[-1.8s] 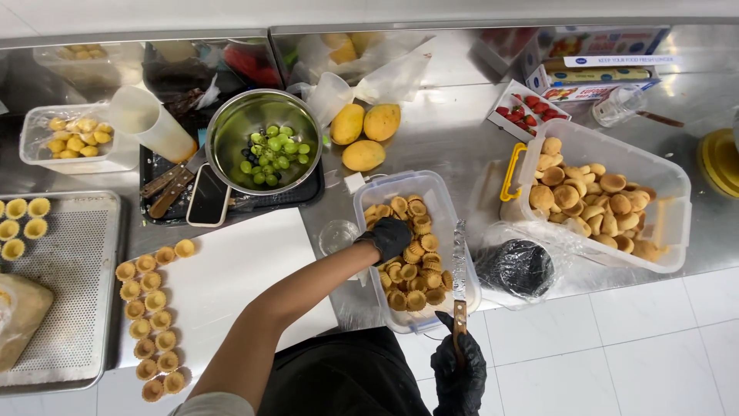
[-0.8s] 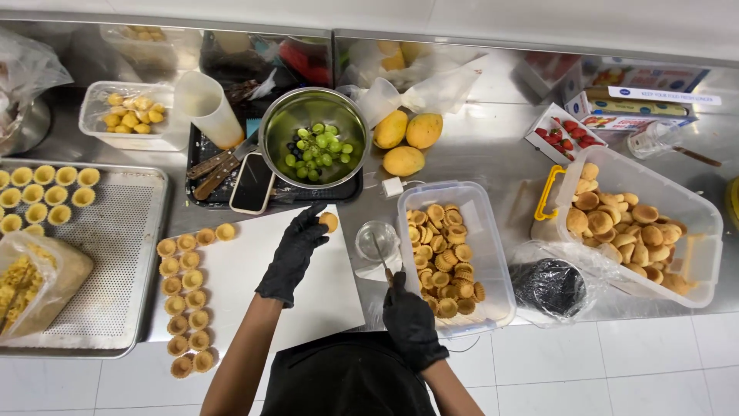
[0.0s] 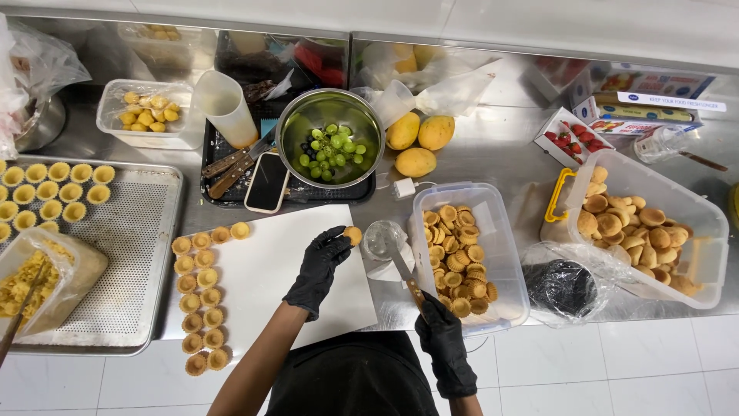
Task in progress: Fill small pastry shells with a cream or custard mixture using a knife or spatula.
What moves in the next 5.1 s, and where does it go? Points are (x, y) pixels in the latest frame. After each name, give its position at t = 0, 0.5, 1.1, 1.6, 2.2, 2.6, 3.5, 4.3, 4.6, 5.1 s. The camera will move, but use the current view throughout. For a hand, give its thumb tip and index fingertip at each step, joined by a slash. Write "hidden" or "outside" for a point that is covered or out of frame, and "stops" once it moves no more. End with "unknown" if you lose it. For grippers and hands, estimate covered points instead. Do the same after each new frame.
metal spatula with wooden handle: (408, 277) (405, 284) (402, 289) (414, 280) (406, 284) (401, 286) (396, 303) (403, 286) (424, 293) (411, 271)
small golden pastry shell: (352, 236) (380, 234) (379, 224) (309, 236) (261, 222) stops
small golden pastry shell: hidden hidden hidden hidden hidden hidden hidden (470, 218) (384, 195) (383, 214)
left hand: (344, 241)/(345, 229) (372, 241)/(373, 229) (370, 237)/(364, 226) (310, 251)/(314, 251) (268, 238)/(266, 228) (273, 242)/(274, 235) (429, 235)/(425, 235) (460, 216)/(463, 217) (383, 202)/(384, 198) (371, 218)/(376, 213)
right hand: (422, 310)/(417, 299) (426, 318)/(415, 308) (419, 318)/(413, 309) (430, 310)/(419, 309) (424, 315)/(415, 311) (421, 321)/(412, 312) (410, 331)/(405, 317) (413, 325)/(413, 305) (430, 322)/(431, 300) (419, 324)/(423, 308)

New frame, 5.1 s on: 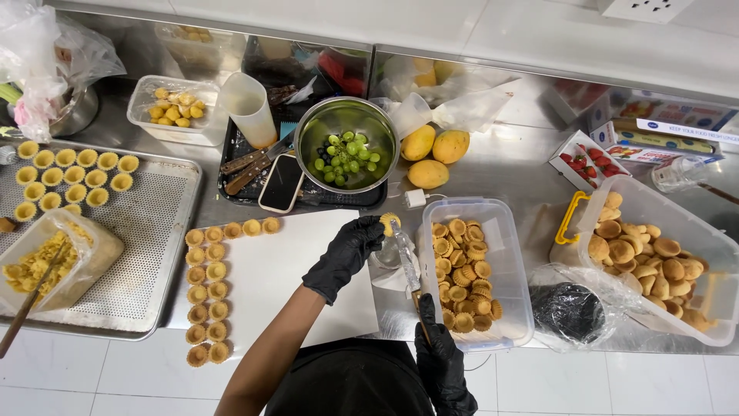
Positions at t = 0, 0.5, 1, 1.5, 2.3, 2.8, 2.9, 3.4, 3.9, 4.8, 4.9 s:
metal spatula with wooden handle: (413, 283) (426, 288) (413, 283) (409, 288) (394, 308) (406, 301) (407, 294) (393, 266) (420, 289) (410, 297) (410, 294)
small golden pastry shell: (389, 224) (384, 238) (291, 227) stops
small golden pastry shell: hidden hidden hidden hidden hidden hidden (473, 214) (346, 222) (373, 235) (395, 231) (398, 232)
left hand: (378, 227)/(383, 223) (367, 238)/(373, 232) (295, 235)/(291, 233) (291, 245)/(287, 223) (459, 234)/(462, 230) (476, 227)/(474, 225) (463, 215)/(467, 207) (336, 230)/(346, 224) (364, 237)/(369, 237) (383, 239)/(388, 238) (386, 243)/(388, 239)
right hand: (418, 338)/(423, 321) (423, 325)/(436, 301) (436, 320)/(430, 334) (430, 324)/(428, 342) (420, 363)/(415, 349) (420, 354)/(419, 338) (419, 331)/(418, 314) (402, 285)/(396, 280) (429, 333)/(422, 326) (423, 337)/(424, 324) (420, 335)/(421, 322)

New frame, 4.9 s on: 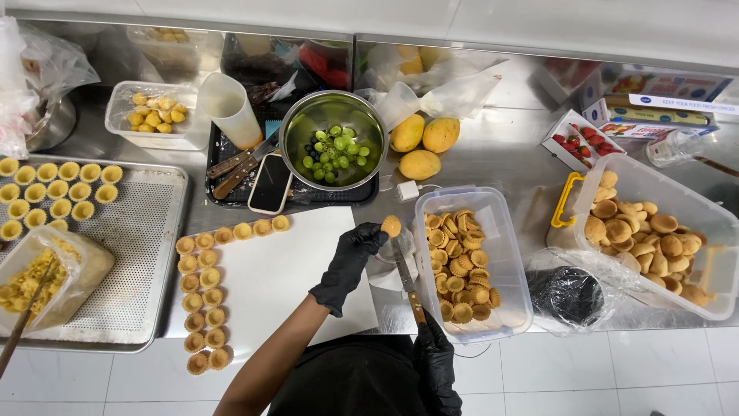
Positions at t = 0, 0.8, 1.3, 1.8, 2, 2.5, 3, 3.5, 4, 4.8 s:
metal spatula with wooden handle: (409, 287) (407, 287) (404, 290) (402, 293) (400, 296) (400, 299) (412, 292) (421, 284) stops
small golden pastry shell: (391, 226) (301, 217) (301, 218) (304, 228) stops
small golden pastry shell: hidden hidden hidden hidden hidden hidden (486, 219) (392, 223) (394, 229) (352, 237)
left hand: (380, 238)/(382, 233) (308, 232)/(299, 226) (314, 236)/(296, 215) (322, 254)/(311, 221) (403, 241)/(419, 220) (465, 216)/(464, 214) (475, 224)/(490, 205) (384, 233)/(383, 205) (387, 240)/(390, 214) (352, 257)/(355, 240)
right hand: (421, 327)/(421, 314) (422, 328)/(422, 316) (419, 327)/(421, 314) (415, 331)/(415, 319) (417, 334)/(414, 321) (418, 335)/(413, 323) (428, 329)/(427, 315) (425, 337)/(437, 308) (429, 341)/(437, 306) (431, 323)/(440, 298)

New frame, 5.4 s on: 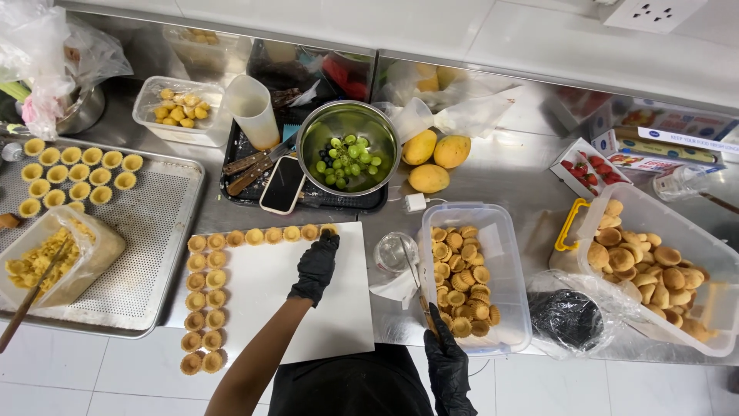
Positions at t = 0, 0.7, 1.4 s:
metal spatula with wooden handle: (419, 291) (410, 307) (414, 315)
left hand: (329, 253)/(333, 235) (443, 240)/(453, 229) (441, 246)/(443, 243)
right hand: (426, 335)/(435, 312) (416, 346)/(423, 324) (426, 363)/(432, 330)

